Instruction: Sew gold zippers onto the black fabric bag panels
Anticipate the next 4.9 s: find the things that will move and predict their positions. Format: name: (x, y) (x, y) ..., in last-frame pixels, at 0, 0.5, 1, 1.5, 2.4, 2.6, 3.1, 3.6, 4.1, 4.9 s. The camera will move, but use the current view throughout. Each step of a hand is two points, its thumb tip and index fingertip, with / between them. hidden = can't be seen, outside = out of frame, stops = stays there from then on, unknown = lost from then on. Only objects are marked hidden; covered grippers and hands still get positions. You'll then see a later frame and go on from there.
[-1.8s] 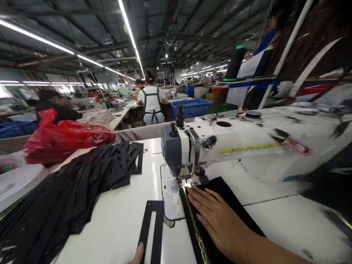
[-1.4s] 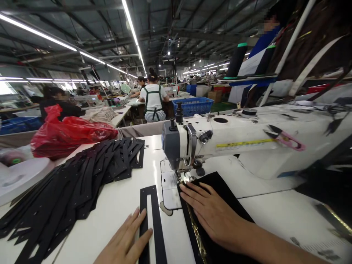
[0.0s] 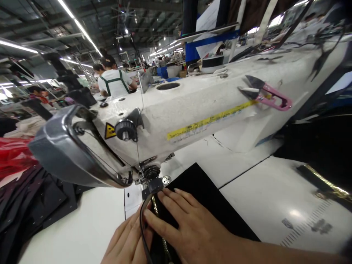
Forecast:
black slotted zipper trim strip: (145, 231) (142, 243) (163, 240) (158, 241) (157, 222) (158, 221) (159, 220) (158, 220) (147, 228) (145, 223)
black fabric panel with gold zipper: (199, 213) (200, 222) (202, 219) (196, 215) (189, 198) (190, 197) (189, 197) (189, 196) (193, 198) (194, 200)
left hand: (146, 244)/(162, 221) (148, 254)/(162, 217) (146, 252)/(153, 220) (144, 251)/(156, 224) (143, 224)/(154, 206) (144, 223)/(154, 204) (144, 221)/(154, 204) (143, 222)/(154, 202) (145, 221)/(153, 202) (149, 229)/(154, 200)
right hand: (163, 242)/(145, 212) (169, 254)/(144, 218) (174, 244)/(152, 215) (180, 239)/(149, 220) (169, 216)/(143, 202) (170, 216)/(146, 201) (169, 215)/(146, 200) (170, 217)/(145, 203) (148, 224)/(140, 196) (150, 227)/(142, 194)

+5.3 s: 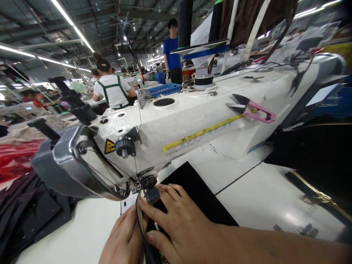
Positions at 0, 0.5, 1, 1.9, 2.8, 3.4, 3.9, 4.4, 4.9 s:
black slotted zipper trim strip: (142, 231) (142, 231) (160, 235) (158, 231) (160, 234) (161, 240) (156, 231) (154, 231) (153, 230)
black fabric panel with gold zipper: (190, 208) (190, 207) (191, 208) (188, 206) (186, 207) (189, 211) (183, 204) (186, 204) (184, 207)
left hand: (145, 236)/(153, 209) (145, 237)/(154, 209) (143, 230)/(152, 210) (141, 230)/(151, 213) (142, 216)/(152, 204) (142, 244)/(153, 230) (138, 225)/(148, 212) (134, 236)/(150, 218) (142, 254)/(154, 230)
right hand: (148, 238)/(139, 202) (148, 239)/(139, 203) (159, 234)/(147, 208) (162, 233)/(141, 216) (157, 225)/(144, 207) (171, 250)/(144, 228) (163, 229)/(140, 215) outside/(156, 258) outside

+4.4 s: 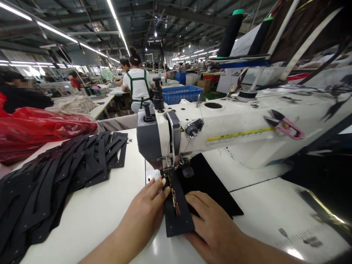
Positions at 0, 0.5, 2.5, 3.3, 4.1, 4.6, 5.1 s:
black slotted zipper trim strip: (177, 199) (176, 199) (174, 186) (175, 188) (175, 186) (173, 187) (174, 184)
black fabric panel with gold zipper: (206, 187) (204, 188) (199, 178) (199, 186) (199, 182) (201, 181) (201, 179)
left hand: (161, 199)/(172, 190) (168, 211)/(175, 200) (166, 193)/(172, 190) (168, 193)/(174, 189) (164, 195)/(174, 190) (167, 214)/(174, 208) (166, 206)/(173, 202)
right hand: (186, 221)/(178, 217) (187, 227)/(181, 227) (175, 191)/(169, 183) (175, 175)/(176, 180) (177, 169)/(177, 175) (180, 212)/(175, 210) (182, 206)/(178, 210)

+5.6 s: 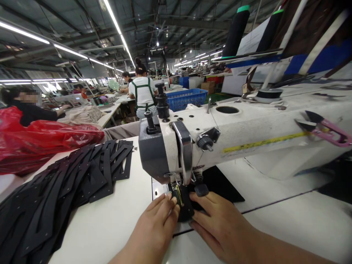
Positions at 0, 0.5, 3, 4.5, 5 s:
black slotted zipper trim strip: (184, 194) (182, 194) (204, 184) (210, 194) (206, 192)
black fabric panel with gold zipper: (216, 186) (213, 179) (218, 201) (216, 217) (222, 219)
left hand: (178, 217)/(183, 210) (174, 202)/(180, 199) (193, 230)/(200, 230) outside/(241, 257) outside/(259, 250)
right hand: (196, 219)/(185, 216) (190, 204)/(183, 202) unknown

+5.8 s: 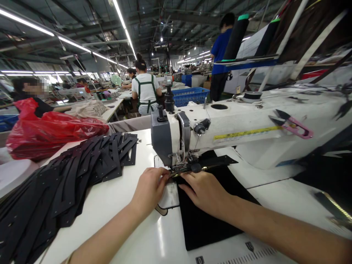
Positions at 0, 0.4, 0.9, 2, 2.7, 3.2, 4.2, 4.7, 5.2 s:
black slotted zipper trim strip: (201, 166) (204, 169) (206, 165) (202, 163) (194, 186) (183, 209) (190, 192) (191, 208) (187, 205)
black fabric panel with gold zipper: (215, 202) (215, 195) (213, 194) (211, 192) (198, 200) (193, 214) (220, 211) (221, 202) (215, 202)
left hand: (166, 176)/(170, 178) (171, 185)/(179, 181) (174, 183)/(178, 179) (173, 178)/(175, 180) (169, 195)/(175, 187) (166, 211)/(176, 197) (176, 188)/(181, 195) (178, 203)/(186, 198) (174, 196)/(180, 197)
right hand: (184, 187)/(179, 181) (185, 186)/(178, 185) (185, 182)/(178, 180) (184, 178)/(175, 174) (205, 220)/(202, 190) unknown

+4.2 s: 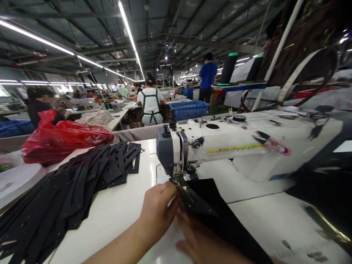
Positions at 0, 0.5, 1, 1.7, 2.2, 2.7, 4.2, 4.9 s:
black slotted zipper trim strip: (190, 198) (191, 215) (188, 213) (185, 212) (185, 210) (185, 211) (186, 211) (186, 207)
black fabric panel with gold zipper: (216, 216) (218, 211) (213, 211) (212, 214) (208, 206) stops
left hand: (177, 194)/(182, 201) (179, 210)/(186, 206) (175, 203)/(181, 205) (172, 201)/(176, 198) (173, 201)/(183, 196) (173, 201)/(182, 196) (179, 199)/(183, 198) (184, 221)/(189, 209)

